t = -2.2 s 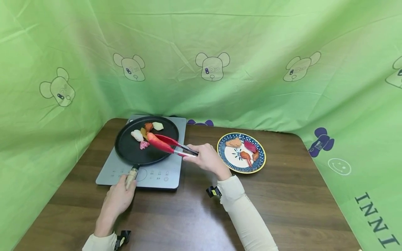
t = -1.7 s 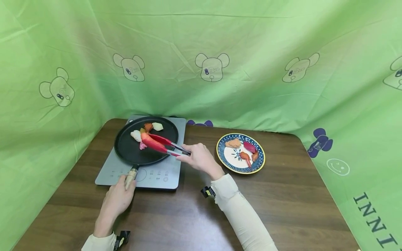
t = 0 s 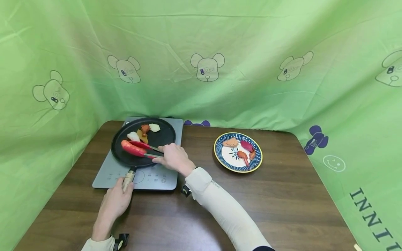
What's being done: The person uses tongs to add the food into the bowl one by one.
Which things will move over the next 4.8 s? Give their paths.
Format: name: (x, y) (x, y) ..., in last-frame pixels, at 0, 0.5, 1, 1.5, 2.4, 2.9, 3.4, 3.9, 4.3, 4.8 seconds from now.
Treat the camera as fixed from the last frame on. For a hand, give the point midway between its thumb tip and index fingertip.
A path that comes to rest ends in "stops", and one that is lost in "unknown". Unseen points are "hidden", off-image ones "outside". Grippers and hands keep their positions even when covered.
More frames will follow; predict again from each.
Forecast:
red-tipped tongs: (146, 151) (147, 150) (149, 148) (153, 148) (188, 144) (214, 143) (237, 144) (253, 143) (258, 149) (257, 149)
right hand: (158, 155) (158, 155) (160, 153) (166, 155) (200, 155) (226, 153) (249, 152) (266, 150) (270, 155) (270, 158)

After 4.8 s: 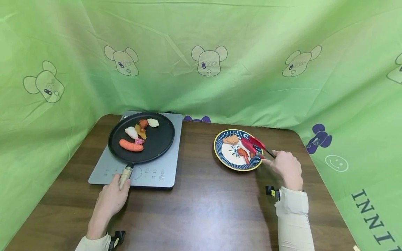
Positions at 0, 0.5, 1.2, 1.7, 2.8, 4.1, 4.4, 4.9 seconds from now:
red-tipped tongs: (259, 148) (258, 150) (259, 147) (259, 144) (257, 139) (248, 138) (246, 137) (239, 138)
dark red meat slice: (248, 144) (248, 145) (249, 140) (248, 136) (244, 128) (233, 126) (230, 125) (223, 126)
right hand: (272, 158) (269, 159) (272, 156) (271, 151) (269, 148) (261, 147) (260, 147) (252, 149)

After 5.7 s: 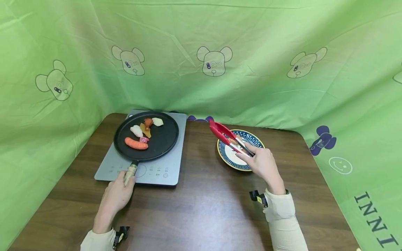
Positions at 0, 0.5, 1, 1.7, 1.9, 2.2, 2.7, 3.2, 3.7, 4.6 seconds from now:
red-tipped tongs: (232, 140) (224, 139) (218, 138) (208, 136) (205, 136) (201, 137) (190, 137) (181, 139) (174, 138) (170, 136)
dark red meat slice: (217, 128) (209, 127) (202, 127) (192, 125) (190, 125) (184, 125) (173, 127) (166, 131) (160, 130) (157, 130)
right hand: (245, 149) (236, 149) (230, 148) (220, 147) (218, 146) (213, 144) (202, 143) (192, 148) (185, 146) (181, 143)

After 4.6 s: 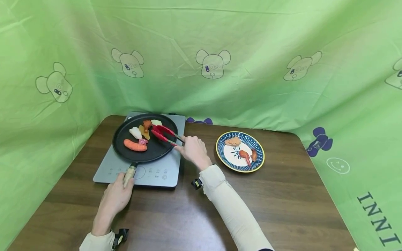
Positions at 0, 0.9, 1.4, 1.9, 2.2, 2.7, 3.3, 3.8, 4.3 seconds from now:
red-tipped tongs: (170, 137) (201, 139) (234, 142) (251, 150) (255, 156) stops
right hand: (180, 145) (214, 149) (246, 150) (264, 158) (266, 165) (269, 170) (267, 169) (267, 165) (267, 164)

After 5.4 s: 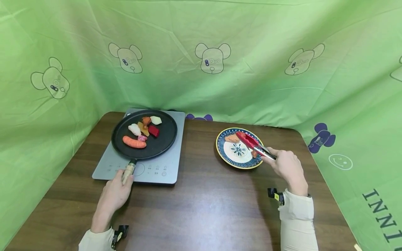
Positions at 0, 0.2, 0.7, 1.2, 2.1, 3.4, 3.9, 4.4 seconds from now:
red-tipped tongs: (257, 146) (255, 145) (251, 142) (245, 141) (232, 142) (201, 140) (187, 139) (174, 139)
reddish-brown chicken drumstick: (242, 137) (241, 135) (236, 130) (230, 129) (216, 130) (184, 132) (170, 131) (157, 131)
right hand: (270, 153) (268, 152) (263, 150) (259, 150) (246, 150) (213, 147) (199, 146) (188, 147)

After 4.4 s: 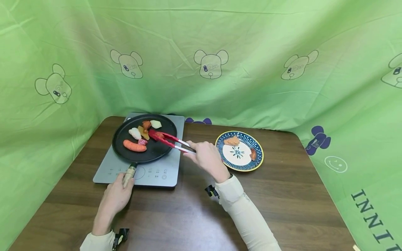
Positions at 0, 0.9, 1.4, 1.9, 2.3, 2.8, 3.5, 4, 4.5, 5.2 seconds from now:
red-tipped tongs: (174, 142) (166, 140) (165, 139) (163, 137) (166, 135) (186, 139) (218, 141) (238, 144) (246, 146) (244, 146)
right hand: (187, 150) (177, 147) (176, 145) (174, 142) (178, 141) (197, 146) (229, 151) (250, 151) (258, 152) (257, 153)

